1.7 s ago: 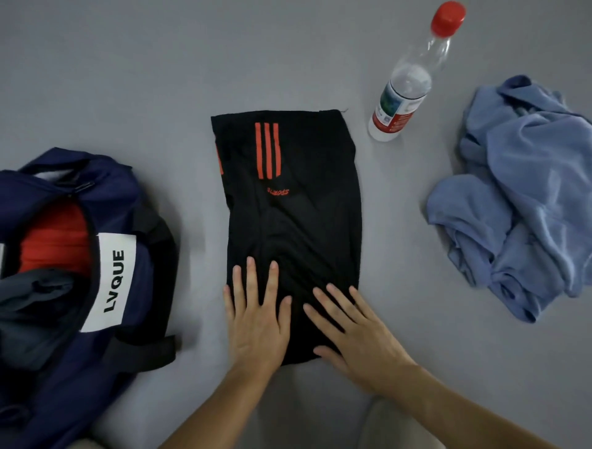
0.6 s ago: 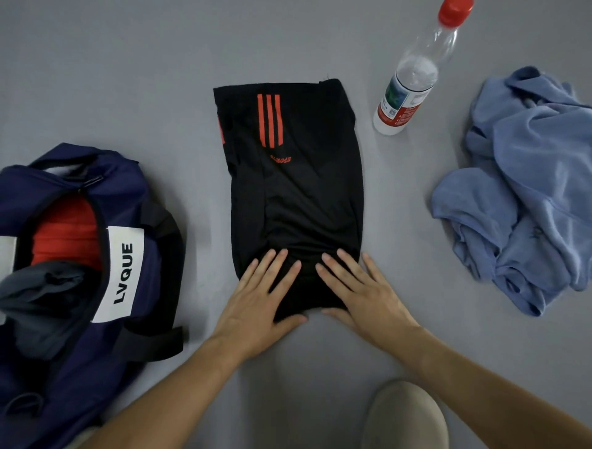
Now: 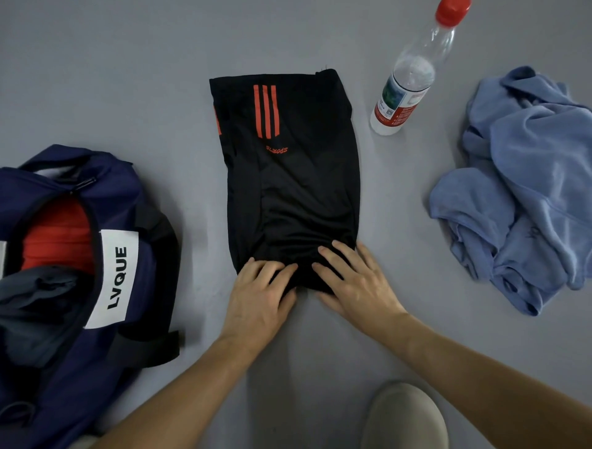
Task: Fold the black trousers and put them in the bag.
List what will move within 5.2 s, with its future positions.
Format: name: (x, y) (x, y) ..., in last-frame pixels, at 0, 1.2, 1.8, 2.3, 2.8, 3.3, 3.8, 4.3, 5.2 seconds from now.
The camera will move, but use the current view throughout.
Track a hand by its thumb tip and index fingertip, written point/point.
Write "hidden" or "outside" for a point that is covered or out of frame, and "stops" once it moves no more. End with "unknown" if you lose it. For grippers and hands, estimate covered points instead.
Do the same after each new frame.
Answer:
black trousers with orange stripes: (290, 182) (293, 203) (293, 198) (294, 193) (294, 214) (293, 213) (286, 228) (284, 221) (297, 239)
left hand: (290, 285)/(291, 263) (299, 291)/(315, 267) (300, 279)/(293, 253) (298, 279)/(290, 255) (294, 268)/(296, 243) (284, 287)/(288, 241) (284, 259)/(264, 244) (291, 276)/(280, 226) (269, 240)/(248, 223)
right hand: (321, 286)/(321, 264) (341, 277)/(322, 254) (319, 293)/(321, 247) (326, 259)/(326, 254) (322, 286)/(318, 256) (332, 285)/(324, 242) (326, 247)/(341, 227) (319, 267)/(318, 222) (338, 232)/(355, 211)

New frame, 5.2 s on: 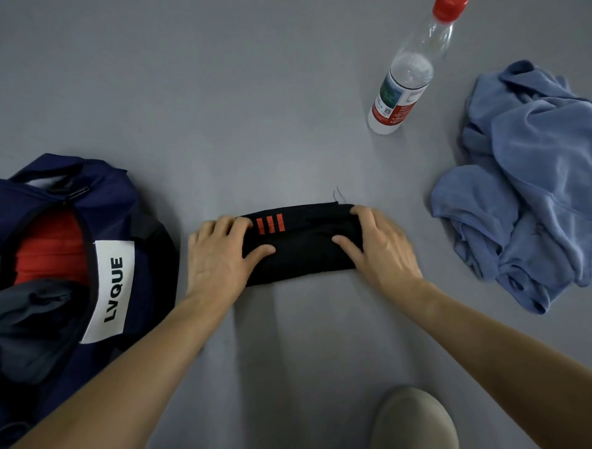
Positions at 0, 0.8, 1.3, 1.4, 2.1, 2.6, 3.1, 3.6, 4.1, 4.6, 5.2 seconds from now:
black trousers with orange stripes: (298, 243) (291, 252) (292, 248) (292, 246) (289, 234) outside outside (35, 306) (76, 247) (91, 246) (52, 240)
navy duffel bag: (68, 298) (68, 298) (68, 298) (68, 298) (68, 298) (68, 298) (66, 328) (36, 330) (31, 321) (18, 327) (39, 318)
left hand: (269, 245)/(246, 228) (275, 244)/(256, 248) (292, 270)/(275, 224) (284, 263)/(277, 223) (268, 200)/(269, 182) outside outside (29, 292)/(54, 285) (77, 229)/(83, 231) (77, 238)/(61, 247) outside
right hand: (339, 234)/(356, 213) (317, 245)/(324, 231) (318, 265)/(314, 227) (316, 271)/(313, 226) (267, 230)/(309, 186) outside (103, 258)/(78, 197) (105, 224)/(44, 178) (94, 222)/(37, 184) (103, 231)/(73, 170) (139, 291)/(70, 226)

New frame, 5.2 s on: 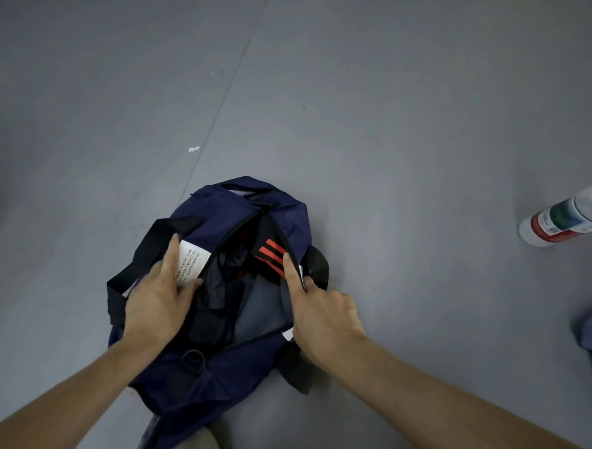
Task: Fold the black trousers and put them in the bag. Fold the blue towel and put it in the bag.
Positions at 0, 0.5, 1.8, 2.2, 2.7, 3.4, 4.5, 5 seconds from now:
black trousers with orange stripes: (271, 252) (271, 252) (280, 214) stops
navy duffel bag: (220, 301) (228, 294) (239, 286) (235, 269) stops
left hand: (197, 278)/(174, 236) (198, 233)/(201, 245) (293, 247)/(279, 216) (480, 231)/(425, 183) unknown
right hand: (309, 312)/(290, 247) (297, 275)/(275, 229) (311, 253)/(307, 213) outside unknown

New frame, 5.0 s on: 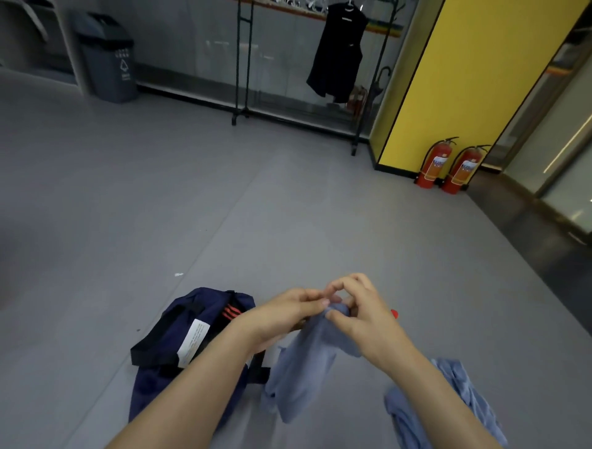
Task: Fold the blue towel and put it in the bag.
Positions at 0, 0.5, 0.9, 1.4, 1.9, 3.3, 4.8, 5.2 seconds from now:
blue towel: (305, 361) (298, 347) (299, 356) (331, 375) (325, 354) (325, 347) (293, 423) (294, 419)
left hand: (330, 300)/(340, 302) (335, 286)/(349, 279) (334, 301)/(351, 289) (351, 294)/(353, 294) (298, 265)/(309, 268) (279, 362)/(282, 365) (308, 311)/(309, 301) (319, 315)/(319, 314)
right hand: (328, 310)/(324, 299) (353, 314)/(359, 286) (348, 300)/(348, 307) (341, 304)/(363, 316) (399, 351)/(425, 360) (390, 397)/(387, 393) (328, 339)/(332, 324) (322, 320)/(320, 307)

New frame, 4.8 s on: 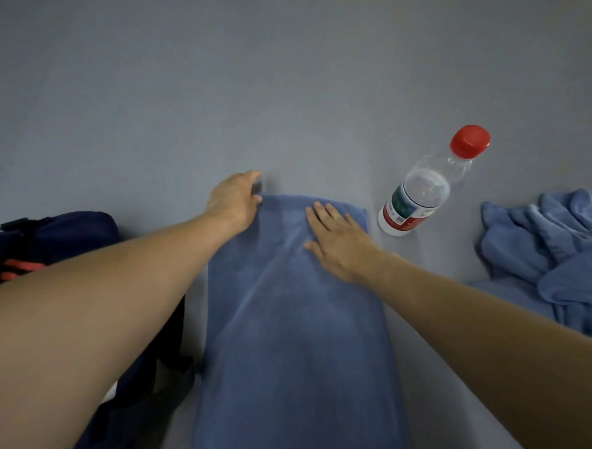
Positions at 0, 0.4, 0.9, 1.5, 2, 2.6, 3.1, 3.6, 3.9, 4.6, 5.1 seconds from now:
blue towel: (298, 338) (298, 330) (296, 323) outside outside outside outside outside outside outside (311, 447)
left hand: (257, 194)/(256, 173) (276, 201)/(276, 197) (242, 194)/(238, 197) (186, 281)/(176, 275) outside (261, 419)/(258, 368) (261, 381)/(249, 331) (205, 343)/(208, 341) (189, 390)/(196, 389) outside/(287, 421) (257, 414)/(260, 372)
right hand: (308, 239)/(311, 205) (287, 206)/(277, 180) (303, 190)/(315, 186) (413, 285)/(405, 280) outside (324, 448)/(334, 380) (353, 405)/(356, 346) (390, 342)/(383, 331) (429, 371)/(421, 369) outside/(335, 424) (372, 426)/(364, 381)

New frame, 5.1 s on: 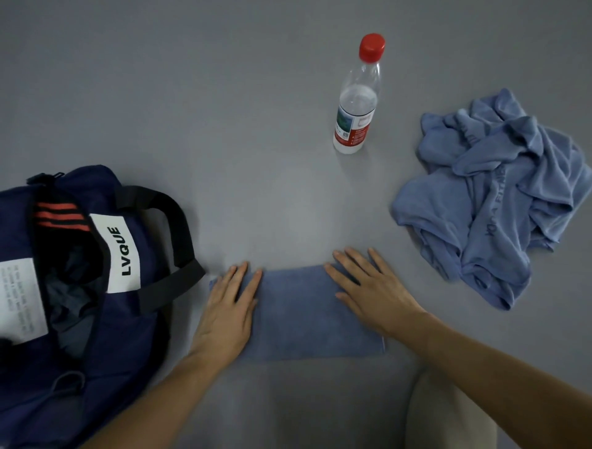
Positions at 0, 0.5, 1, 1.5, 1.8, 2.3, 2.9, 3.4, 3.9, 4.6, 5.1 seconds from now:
blue towel: (296, 313) (299, 297) (299, 311) (302, 304) (302, 292) (294, 290) (289, 273) (287, 266) (288, 279) (288, 287) (287, 290)
left hand: (252, 296)/(253, 273) (239, 269)/(242, 261) (238, 341)/(237, 329) (287, 292)/(254, 270) (294, 243)/(296, 214) (294, 328)/(304, 294) (298, 303)/(294, 285) (299, 307)/(296, 282) (294, 310)/(291, 295) (293, 310)/(283, 289) (286, 315)/(284, 300)
right hand: (339, 291)/(332, 266) (355, 264)/(357, 259) (369, 325)/(368, 322) (358, 328)/(331, 301) (343, 351)/(321, 314) (332, 353)/(321, 339) (305, 293)/(325, 302) (319, 315)/(308, 281) (310, 314)/(310, 286) (315, 316)/(301, 280) (302, 309)/(296, 287)

